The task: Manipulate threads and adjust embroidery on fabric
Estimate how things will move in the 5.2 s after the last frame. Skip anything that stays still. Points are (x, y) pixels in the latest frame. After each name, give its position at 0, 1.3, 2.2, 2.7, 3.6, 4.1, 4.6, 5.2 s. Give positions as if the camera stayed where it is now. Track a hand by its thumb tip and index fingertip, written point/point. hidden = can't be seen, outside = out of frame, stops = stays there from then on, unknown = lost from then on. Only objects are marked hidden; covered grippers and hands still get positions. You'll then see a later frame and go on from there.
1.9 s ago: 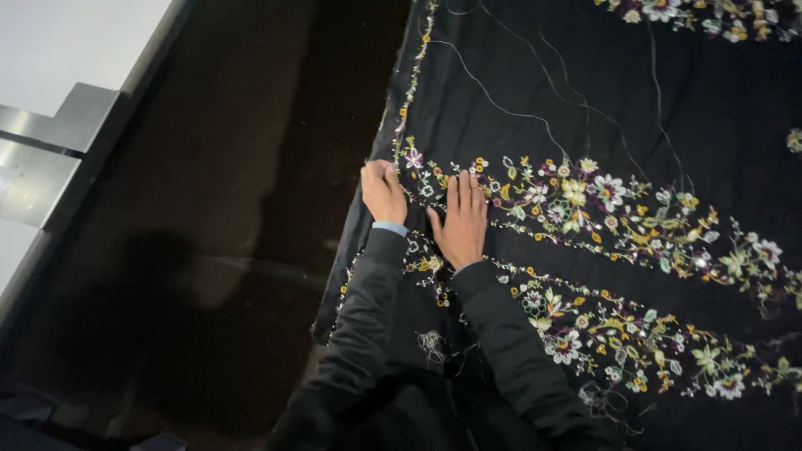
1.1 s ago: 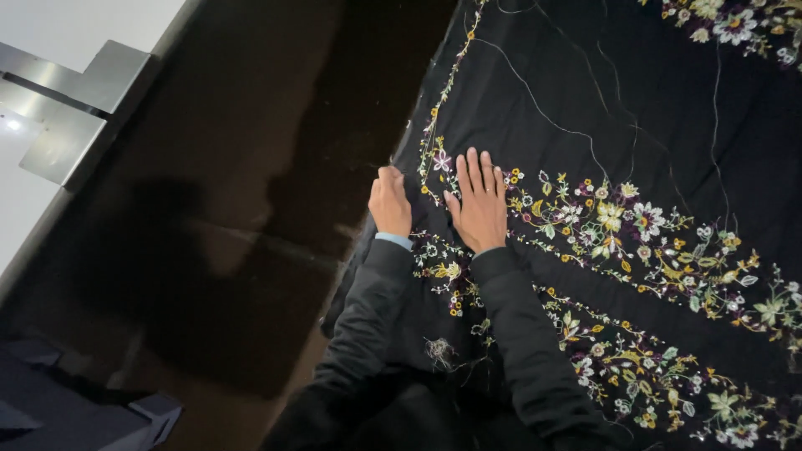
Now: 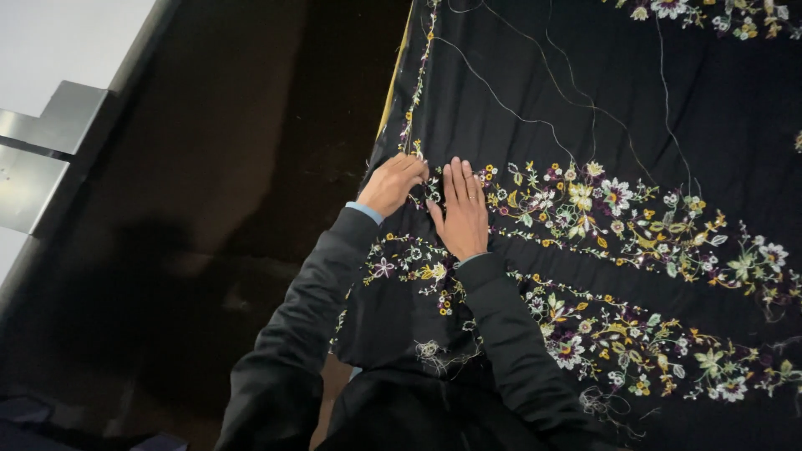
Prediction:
left hand: (426, 178)/(422, 179) (438, 179)/(433, 177) (386, 170)/(382, 172) (442, 186)/(439, 186) (530, 255)/(528, 254) (545, 260)/(550, 263) (537, 227)/(543, 217) (561, 200)/(564, 196)
right hand: (426, 199)/(445, 165) (424, 207)/(450, 167) (430, 204)/(455, 165) (498, 234)/(503, 218) (586, 246)/(582, 238) (598, 234)/(598, 221) (566, 258)/(555, 268) (550, 265)/(555, 253)

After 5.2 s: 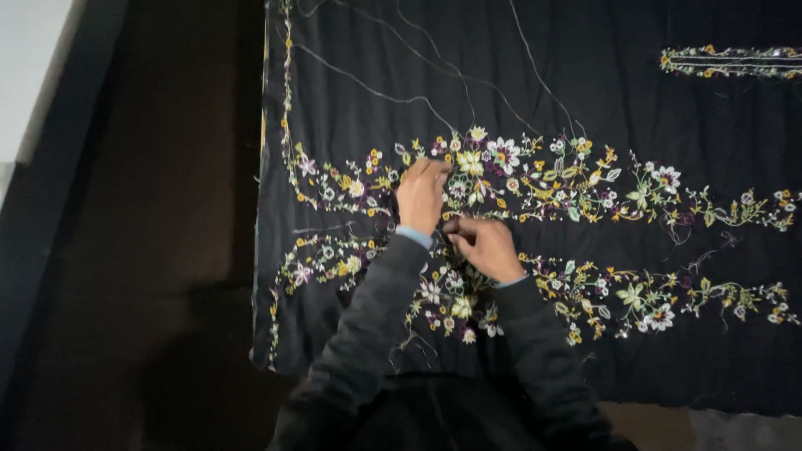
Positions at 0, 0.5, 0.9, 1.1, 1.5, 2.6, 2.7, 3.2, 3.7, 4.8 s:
loose wisp of pale threads: (444, 233) (466, 241) stops
left hand: (445, 173)/(448, 169) (452, 170)/(444, 169) (463, 186)/(452, 185) (459, 185)/(448, 189) (452, 175)/(448, 181) (447, 180)/(439, 187) (450, 181)/(441, 187) (464, 182)/(453, 183) (455, 166)/(446, 168) (460, 178)/(454, 157)
right hand: (446, 239)/(448, 226) (469, 181)/(468, 157) (463, 183)/(465, 158) (467, 177)/(468, 155) (466, 177)/(468, 155) (469, 177)/(472, 154) (469, 177)/(473, 154) (468, 185)/(480, 153) (470, 186)/(480, 149) (469, 190)/(484, 147)

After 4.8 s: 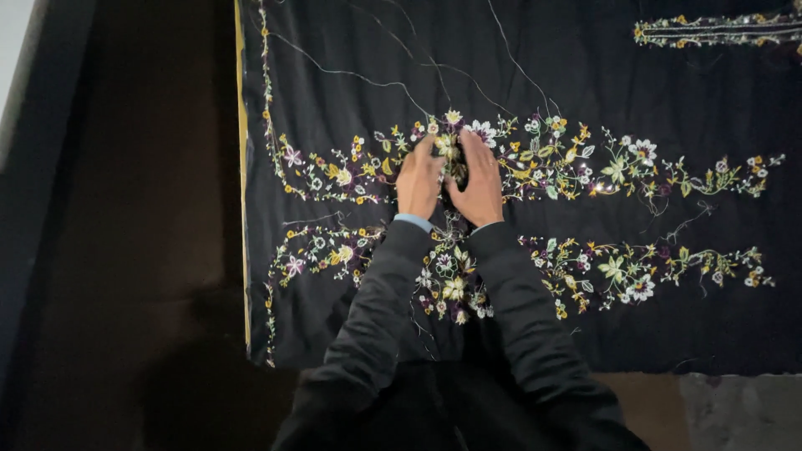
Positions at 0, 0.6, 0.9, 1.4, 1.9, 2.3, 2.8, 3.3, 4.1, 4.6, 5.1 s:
left hand: (442, 161)/(434, 141) (460, 175)/(442, 158) (445, 175)/(440, 179) (440, 172)/(440, 176) (464, 224)/(454, 196) (449, 196)/(442, 184) (457, 177)/(456, 180) (421, 170)/(422, 169) (410, 150)/(411, 144) (418, 146)/(414, 151) (398, 186)/(405, 186)
right hand: (451, 173)/(462, 129) (472, 171)/(475, 130) (476, 164)/(472, 134) (475, 168)/(476, 129) (477, 167)/(473, 130) (477, 167)/(470, 136) (476, 166)/(464, 137) (465, 161)/(465, 138) (463, 164)/(466, 140) stops

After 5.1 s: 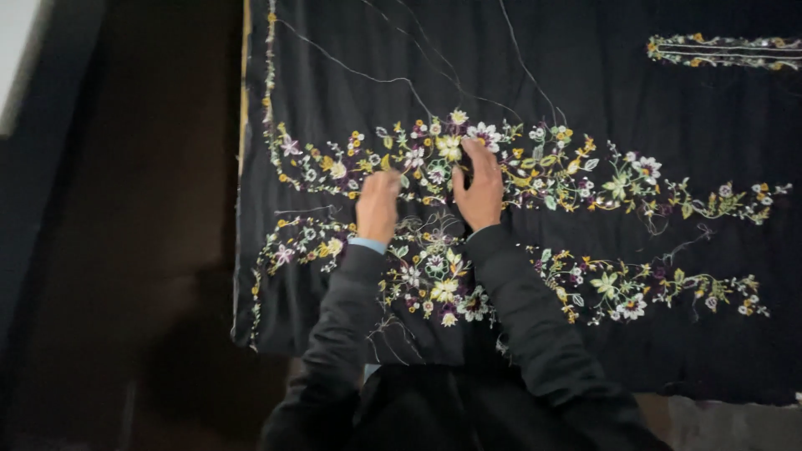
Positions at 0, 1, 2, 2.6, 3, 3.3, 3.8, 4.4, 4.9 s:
left hand: (393, 183)/(399, 184) (474, 198)/(463, 184) (456, 223)/(452, 217) (521, 201)/(517, 195) (537, 225)/(520, 229) (557, 178)/(546, 164) (571, 185)/(571, 178) (571, 190)/(575, 181) (594, 263)/(591, 264)
right hand: (455, 169)/(462, 143) (499, 203)/(493, 186) (486, 198)/(489, 180) (563, 205)/(567, 191) (546, 196)/(553, 196) (525, 250)/(530, 253) (597, 185)/(595, 174) (616, 185)/(616, 167) (592, 185)/(589, 173)

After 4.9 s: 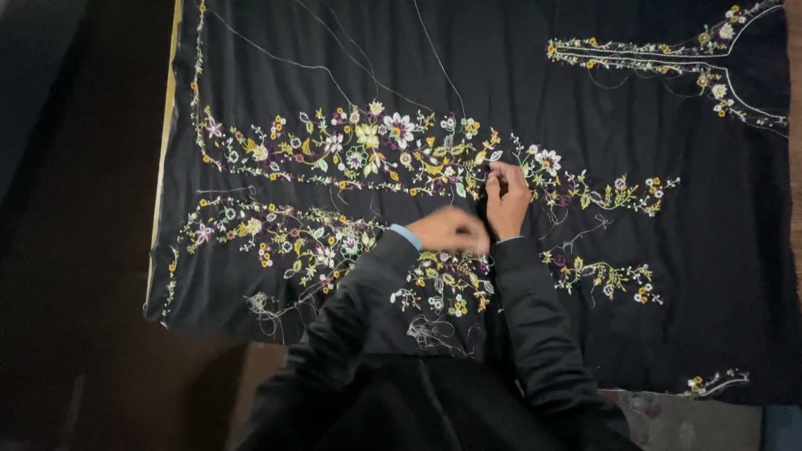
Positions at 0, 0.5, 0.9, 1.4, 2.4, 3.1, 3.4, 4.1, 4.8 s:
left hand: (487, 245)/(487, 248) (465, 168)/(467, 169) (467, 175)/(466, 171) (473, 171)/(465, 174) (462, 175)/(472, 162) (473, 168)/(473, 164) (461, 144)/(462, 148) (469, 157)/(464, 160) (453, 148)/(453, 142)
right hand: (495, 175)/(492, 163) (464, 184)/(478, 164) (466, 184)/(477, 164) (464, 188)/(479, 162) (457, 185)/(472, 161) (465, 189)/(484, 157) stops

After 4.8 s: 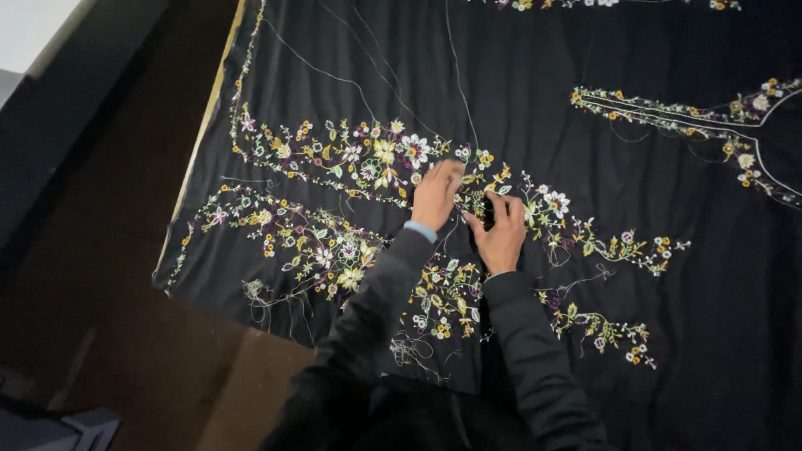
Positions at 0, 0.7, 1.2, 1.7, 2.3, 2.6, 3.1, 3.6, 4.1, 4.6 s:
long white thread: (457, 73) (447, 62) (438, 73) (441, 87) stops
left hand: (461, 177)/(462, 171) (451, 135)/(453, 136) (423, 158)/(429, 150) (458, 205)/(458, 199) (502, 214)/(498, 217) (521, 233)/(510, 239) (529, 214)/(524, 220) (528, 229)/(529, 223) (472, 229)/(475, 230) (555, 217)/(553, 210)
right hand: (467, 214)/(488, 193) (471, 209)/(489, 192) (449, 180)/(452, 162) (467, 259)/(464, 249) (531, 241)/(533, 229) (548, 240)/(550, 228) (543, 233)/(549, 220) (544, 233)/(546, 221) (547, 231)/(546, 219) (544, 257)/(541, 251)

